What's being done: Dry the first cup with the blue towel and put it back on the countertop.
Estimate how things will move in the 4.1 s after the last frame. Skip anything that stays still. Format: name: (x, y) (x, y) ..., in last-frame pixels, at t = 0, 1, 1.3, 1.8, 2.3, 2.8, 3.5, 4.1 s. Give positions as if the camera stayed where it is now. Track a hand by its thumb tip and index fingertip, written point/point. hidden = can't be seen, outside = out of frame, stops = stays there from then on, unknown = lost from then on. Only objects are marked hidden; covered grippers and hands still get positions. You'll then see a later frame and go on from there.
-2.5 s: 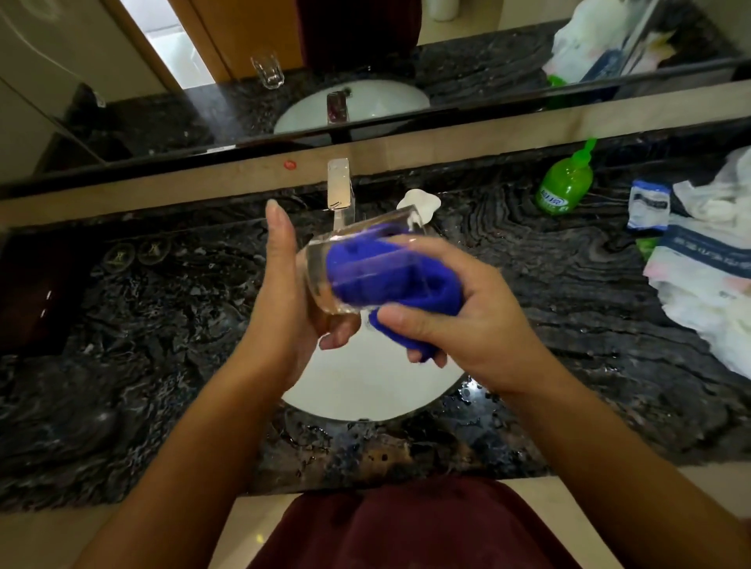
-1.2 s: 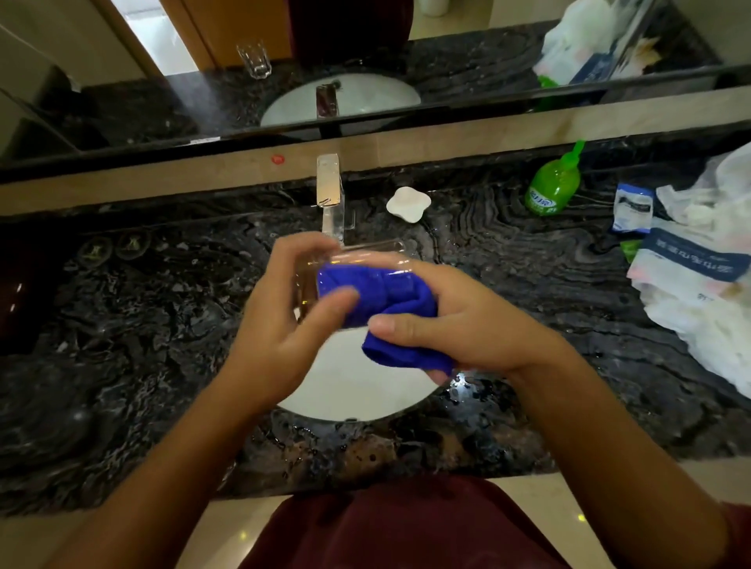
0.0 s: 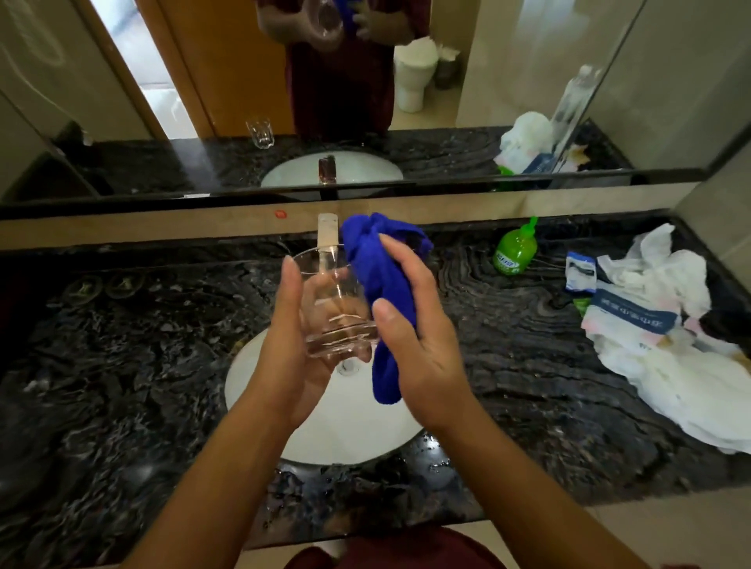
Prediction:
smooth clear glass cup: (333, 303) (211, 358) (236, 331) (280, 332) (288, 353) (289, 311) (274, 338) (208, 315)
blue towel: (383, 276) (201, 276) (280, 293) (323, 325) (342, 327) (331, 358) (302, 294) (309, 371)
left hand: (299, 258)/(358, 271) (163, 280)/(244, 259) (198, 275)/(271, 279) (303, 289)/(279, 311) (303, 291)/(302, 340) (286, 296)/(314, 323) (259, 287)/(279, 327) (174, 306)/(202, 319)
right hand: (377, 298)/(382, 237) (209, 321)/(185, 292) (302, 284)/(291, 256) (344, 269)/(296, 279) (341, 266)/(303, 287) (359, 296)/(309, 297) (320, 305)/(304, 277) (321, 326)/(304, 334)

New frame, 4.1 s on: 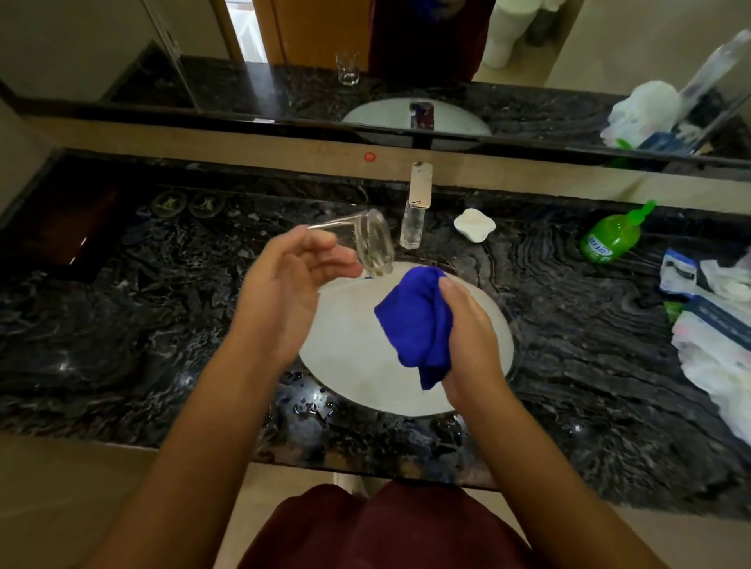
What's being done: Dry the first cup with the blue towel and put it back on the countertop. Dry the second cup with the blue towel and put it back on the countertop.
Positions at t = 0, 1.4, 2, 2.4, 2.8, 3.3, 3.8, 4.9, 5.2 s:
smooth clear glass cup: (350, 244) (144, 358) (154, 363) (155, 360) (159, 362) stops
faceted clear glass cup: hidden (252, 420) (252, 420) (252, 420) (252, 420) (252, 420) (253, 418) (331, 293) (348, 324)
blue towel: (418, 320) (370, 327) (377, 329) (376, 330) (375, 330) (373, 331) (368, 338) (357, 264) (330, 234)
left hand: (305, 230)/(333, 247) (170, 360)/(166, 363) (171, 369)/(161, 373) (171, 369)/(164, 368) (177, 369)/(177, 372) (178, 359)/(164, 353) (272, 436)/(247, 383) (289, 228)/(376, 243) (319, 248)/(372, 230)
right hand: (439, 278)/(418, 282) (379, 294)/(369, 287) (386, 298)/(377, 289) (384, 299)/(377, 290) (383, 300)/(376, 290) (381, 301)/(374, 292) (376, 308)/(367, 299) (360, 320)/(338, 285) (344, 294)/(321, 247)

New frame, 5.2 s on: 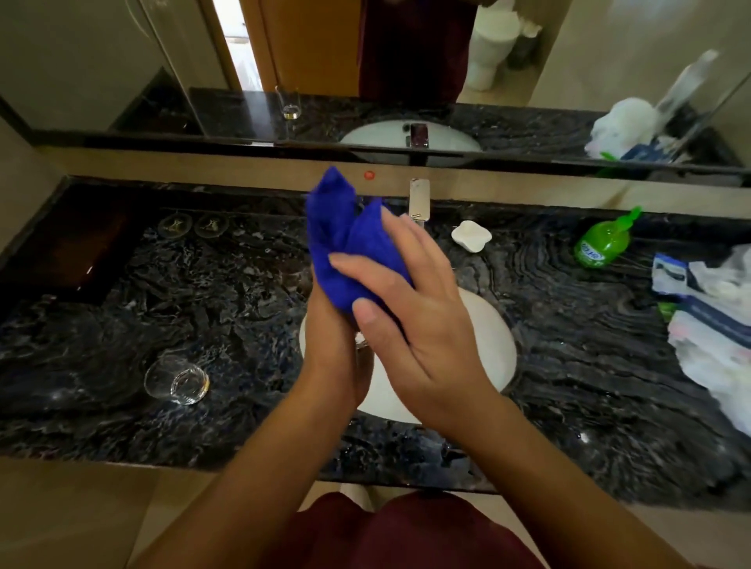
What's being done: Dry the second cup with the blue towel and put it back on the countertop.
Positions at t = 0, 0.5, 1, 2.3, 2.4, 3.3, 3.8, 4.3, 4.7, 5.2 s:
faceted clear glass cup: (361, 328) (373, 295) (384, 320) (352, 307) (360, 298) (417, 294) (406, 316) (415, 319) (407, 318) (394, 303)
blue towel: (350, 241) (409, 247) (409, 273) (372, 248) (386, 254) (428, 344) (459, 281) (455, 287) (440, 281) (415, 271)
left hand: (335, 256)/(385, 237) (332, 228)/(390, 240) (379, 245)/(427, 256) (324, 235)/(384, 230) (329, 226)/(394, 227) (394, 251)/(398, 261) (420, 258)/(419, 298) (401, 247)/(405, 287) (390, 259)/(413, 271) (377, 263)/(401, 261)
right hand: (364, 295)/(341, 253) (409, 293)/(406, 235) (402, 283)/(397, 233) (374, 272)/(362, 227) (400, 249)/(380, 205) (465, 272)/(439, 261) (458, 273)/(448, 254) (447, 236)/(410, 225) (438, 247)/(425, 238) (439, 243)/(415, 229)

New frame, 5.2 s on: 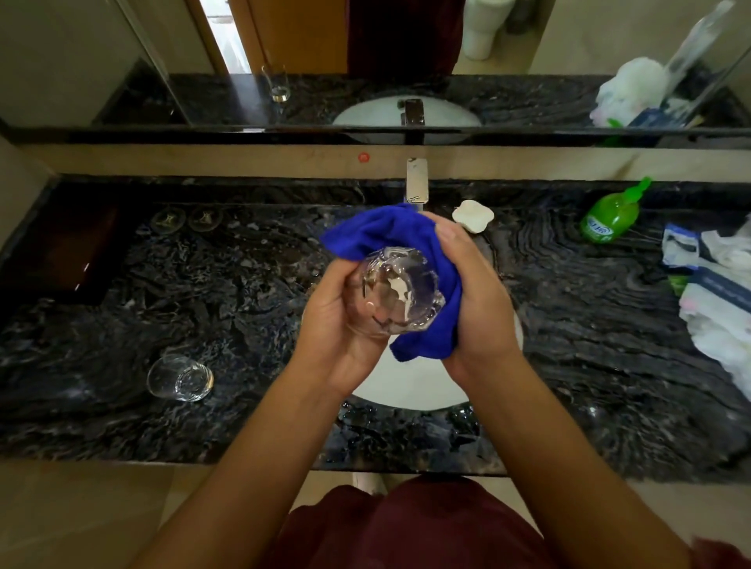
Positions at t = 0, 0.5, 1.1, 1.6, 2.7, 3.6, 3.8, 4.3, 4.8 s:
faceted clear glass cup: (393, 293) (415, 270) (421, 244) (398, 265) (414, 328) (406, 319) (379, 318) (427, 377) (422, 309)
blue towel: (413, 260) (456, 276) (475, 242) (470, 259) (433, 282) (468, 297) (409, 317) (457, 358) (461, 380)
left hand: (372, 254)/(397, 251) (374, 238)/(428, 240) (381, 240)/(410, 262) (352, 242)/(386, 259) (375, 262)/(399, 278) (387, 261)/(410, 300) (336, 240)/(412, 285) (449, 281)/(429, 349) (427, 230)/(419, 246)
right hand: (437, 229)/(411, 216) (489, 226)/(450, 215) (480, 245)/(499, 194) (453, 264)/(480, 215) (421, 266)/(401, 268) (465, 212)/(448, 256) (420, 275)/(389, 271) (403, 261)/(421, 313) (444, 316)/(403, 312)

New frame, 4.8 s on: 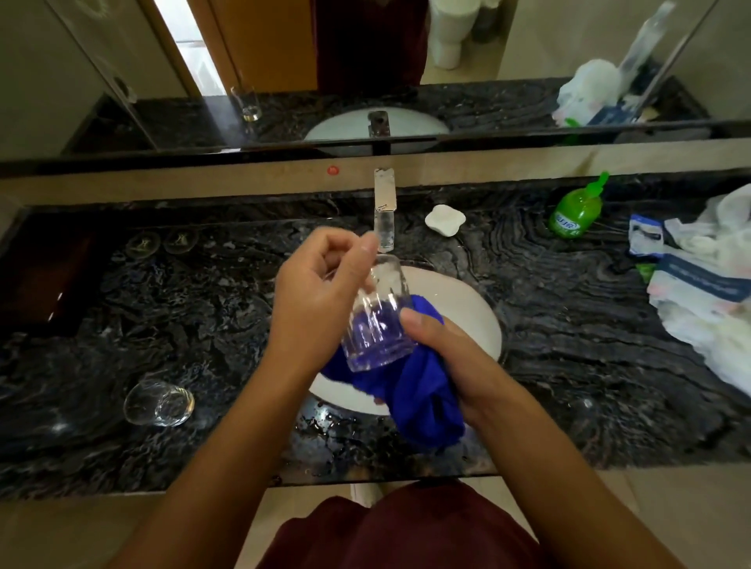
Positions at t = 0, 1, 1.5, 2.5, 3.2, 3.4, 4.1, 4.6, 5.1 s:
faceted clear glass cup: (375, 314) (364, 284) (345, 323) (368, 312) (363, 298) (363, 301) (362, 297) (365, 335) (361, 303)
blue towel: (417, 381) (457, 269) (389, 352) (395, 336) (399, 334) (403, 337) (405, 326) (368, 365) (405, 330)
left hand: (373, 238)/(371, 254) (345, 278)/(347, 265) (328, 283)/(352, 300) (330, 281)/(355, 274) (347, 286)/(349, 259) (339, 274)/(358, 248) (362, 293)/(356, 255) (351, 282)/(377, 311) (370, 302)/(361, 264)
right hand: (393, 320)/(361, 319) (466, 230)/(475, 209) (370, 354)/(353, 317) (361, 319)/(349, 308) (369, 311)/(357, 298) (371, 301)/(366, 295) (370, 288)/(367, 294) (357, 388)/(360, 364) (378, 272)/(377, 288)

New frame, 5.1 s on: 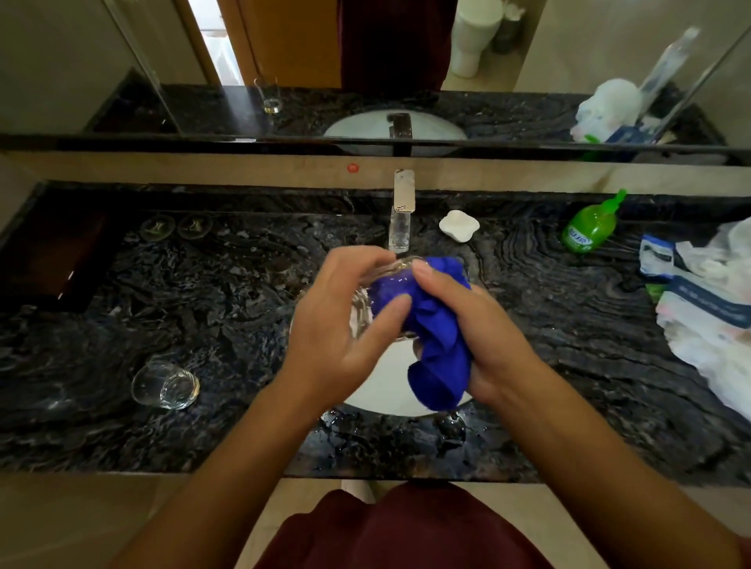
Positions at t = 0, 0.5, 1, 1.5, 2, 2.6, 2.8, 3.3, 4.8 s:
faceted clear glass cup: (390, 299) (387, 326) (407, 300) (424, 293) (397, 312) (389, 329) (380, 333) (372, 321) (385, 317)
blue towel: (434, 328) (407, 353) (437, 332) (460, 333) (397, 338) (413, 353) (457, 320) (418, 304) (436, 354)
left hand: (399, 298)/(391, 261) (373, 283)/(399, 291) (374, 265)/(402, 263) (423, 279)/(432, 257) (383, 253)/(408, 277) (383, 282)/(396, 292) (371, 275)/(395, 296) (374, 273)/(414, 300) (365, 271)/(381, 297)
right hand: (410, 269)/(409, 285) (393, 374)/(398, 359) (403, 324)/(400, 315) (438, 296)/(436, 295) (382, 360)/(387, 335) (395, 395)/(399, 367) (428, 293)/(432, 290) (398, 317)/(398, 284) (442, 345)/(405, 305)

